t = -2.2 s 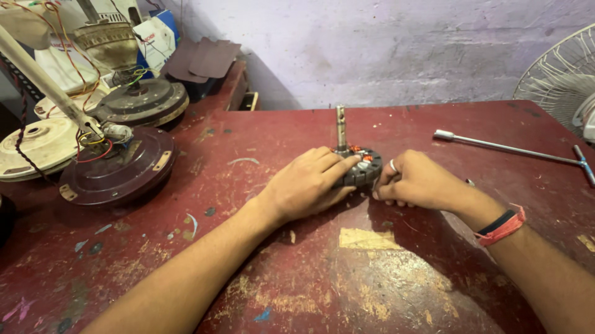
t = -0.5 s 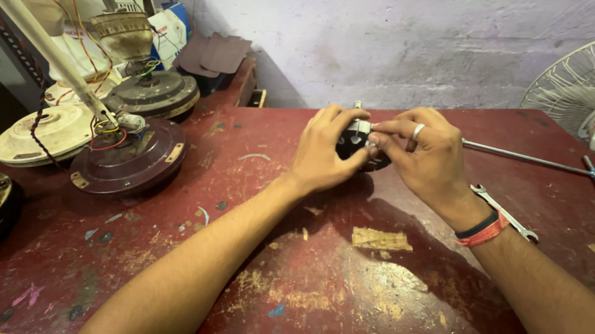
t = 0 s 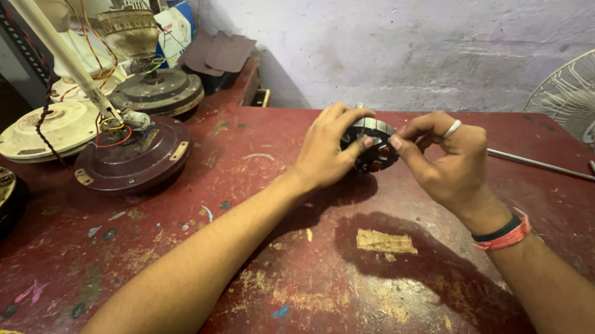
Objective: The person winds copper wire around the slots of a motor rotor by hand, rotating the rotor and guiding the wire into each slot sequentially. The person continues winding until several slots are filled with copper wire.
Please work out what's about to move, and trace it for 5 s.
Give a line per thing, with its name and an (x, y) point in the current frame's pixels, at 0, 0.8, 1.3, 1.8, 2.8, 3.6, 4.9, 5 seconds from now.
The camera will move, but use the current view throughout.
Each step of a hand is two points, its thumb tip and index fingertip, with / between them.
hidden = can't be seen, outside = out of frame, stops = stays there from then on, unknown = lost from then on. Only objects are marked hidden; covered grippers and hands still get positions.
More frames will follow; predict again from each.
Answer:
left hand: (372, 140)/(370, 113) (374, 146)/(372, 115) (370, 138)/(365, 114) (371, 141)/(366, 116) (381, 154)/(381, 119) (356, 138)/(355, 111) (358, 159)/(370, 131) (358, 159)/(369, 131)
right hand: (397, 137)/(401, 134) (403, 137)/(407, 140) (449, 132)/(438, 143) (389, 135)/(390, 133) (391, 118)/(392, 112) (398, 127)/(401, 119) (397, 144)/(397, 155) (395, 144)/(396, 155)

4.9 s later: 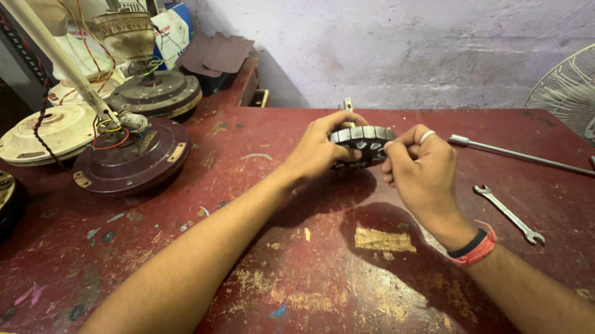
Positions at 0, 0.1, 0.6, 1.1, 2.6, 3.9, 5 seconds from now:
black slotted motor rotor with shaft: (361, 147) (360, 147) (356, 143) (348, 140) (347, 137) (348, 137) (351, 134)
thin copper wire: hidden hidden (372, 150) (366, 147) (354, 141) (358, 140) (356, 166)
left hand: (353, 157)/(364, 130) (353, 158)/(364, 129) (353, 149)/(359, 127) (342, 137)/(347, 116) (338, 128)/(348, 104) (348, 128)/(341, 117) (341, 140)/(352, 129)
right hand: (391, 142)/(391, 153) (389, 142)/(391, 153) (381, 153)/(380, 164) (382, 163)/(382, 175) (354, 166)/(364, 158) (365, 157)/(363, 159) (367, 191)/(365, 193)

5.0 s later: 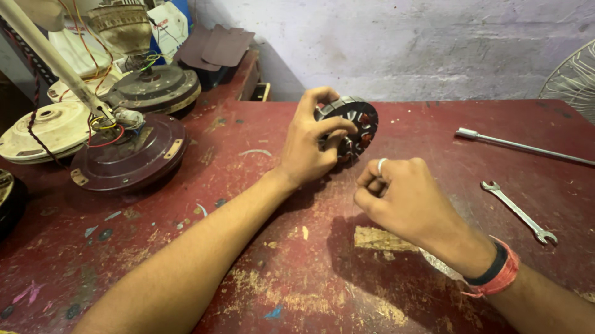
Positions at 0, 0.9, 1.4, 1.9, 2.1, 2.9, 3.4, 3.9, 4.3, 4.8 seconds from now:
black slotted motor rotor with shaft: (350, 129) (358, 138) (364, 138) (353, 130) (348, 129) (339, 133) (340, 134) (343, 133) stops
thin copper wire: (354, 162) hidden hidden (374, 116) (370, 116) (361, 117) (359, 127) (358, 141) (364, 149) (361, 154)
left hand: (340, 136)/(350, 124) (352, 155)/(373, 114) (352, 152)/(372, 118) (343, 134)/(347, 98) (339, 130)/(339, 94) (340, 123)/(338, 100) (330, 119)/(339, 103) (329, 121)/(338, 109) (330, 120)/(337, 108) (345, 119)/(341, 108)
right hand: (366, 188)/(363, 190) (381, 124)/(385, 121) (391, 120)/(396, 122) (384, 130)/(388, 124) (378, 130)/(379, 124) (365, 135)/(364, 127) (368, 139)/(364, 134) (375, 160)/(369, 157) (384, 170)/(376, 168) (377, 181)/(373, 182)

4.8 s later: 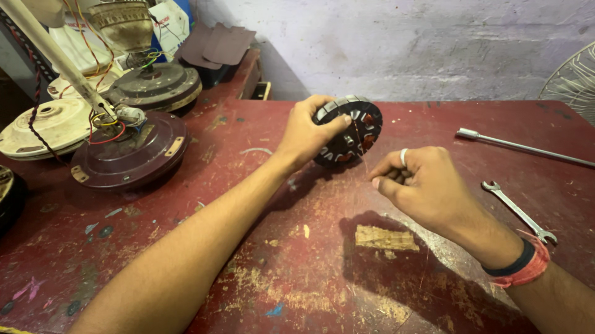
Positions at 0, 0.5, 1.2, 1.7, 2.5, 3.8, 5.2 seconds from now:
black slotted motor rotor with shaft: (348, 131) (347, 133) (346, 132) (348, 131) (354, 136) (379, 159) (384, 157)
thin copper wire: (363, 153) (353, 143) (355, 133) (349, 161) (352, 149) (372, 168) (346, 188)
left hand: (346, 119)/(342, 107) (342, 126)/(345, 114) (346, 124)/(345, 117) (347, 123)/(350, 112) (332, 108)/(340, 114) (376, 133)/(377, 138) (368, 129)/(378, 108)
right hand: (378, 180)/(374, 181) (365, 164)/(366, 160) (358, 149)/(352, 151) (351, 207)/(350, 208) (398, 129)/(394, 125) (396, 127)/(408, 110) (323, 248)/(347, 256)

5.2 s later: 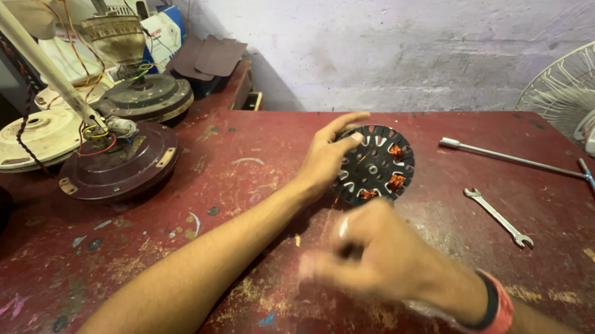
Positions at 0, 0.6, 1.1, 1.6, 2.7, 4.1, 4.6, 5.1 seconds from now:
thin copper wire: (337, 198) hidden hidden hidden hidden hidden hidden (365, 178)
left hand: (357, 139)/(366, 118) (347, 142)/(367, 119) (339, 157)/(373, 150) (344, 145)/(371, 120) (362, 135)/(371, 117) (367, 137)/(367, 138) (368, 140)/(367, 145) (364, 143)/(365, 149)
right hand: (315, 258)/(339, 265) (358, 157)/(375, 158) (411, 132)/(412, 131) (402, 126)/(404, 121) (393, 136)/(391, 119) (396, 137)/(396, 134) (394, 150)/(391, 147) (371, 197)/(380, 197)

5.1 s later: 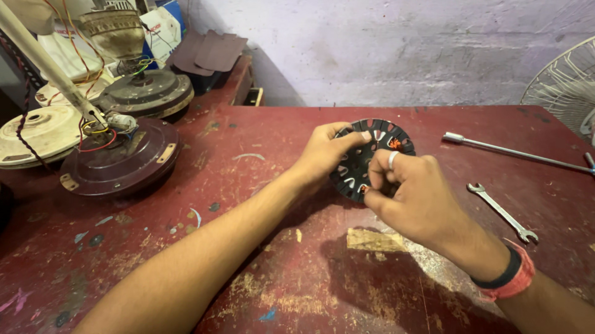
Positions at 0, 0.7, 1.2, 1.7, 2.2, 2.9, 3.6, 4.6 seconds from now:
thin copper wire: (366, 172) hidden hidden hidden (345, 187) (360, 167) (365, 165) hidden
left hand: (366, 136)/(366, 143) (360, 132)/(365, 140) (366, 133)/(369, 137) (368, 136)/(371, 142) (372, 135)/(371, 123) (371, 142)/(367, 126) (370, 136)/(367, 128) (357, 134)/(370, 118)
right hand: (372, 191)/(381, 191) (393, 135)/(402, 139) (382, 134)/(394, 108) (397, 130)/(400, 113) (379, 152)/(382, 144) (330, 237)/(321, 236) (385, 132)/(393, 106) (382, 154)/(382, 144)

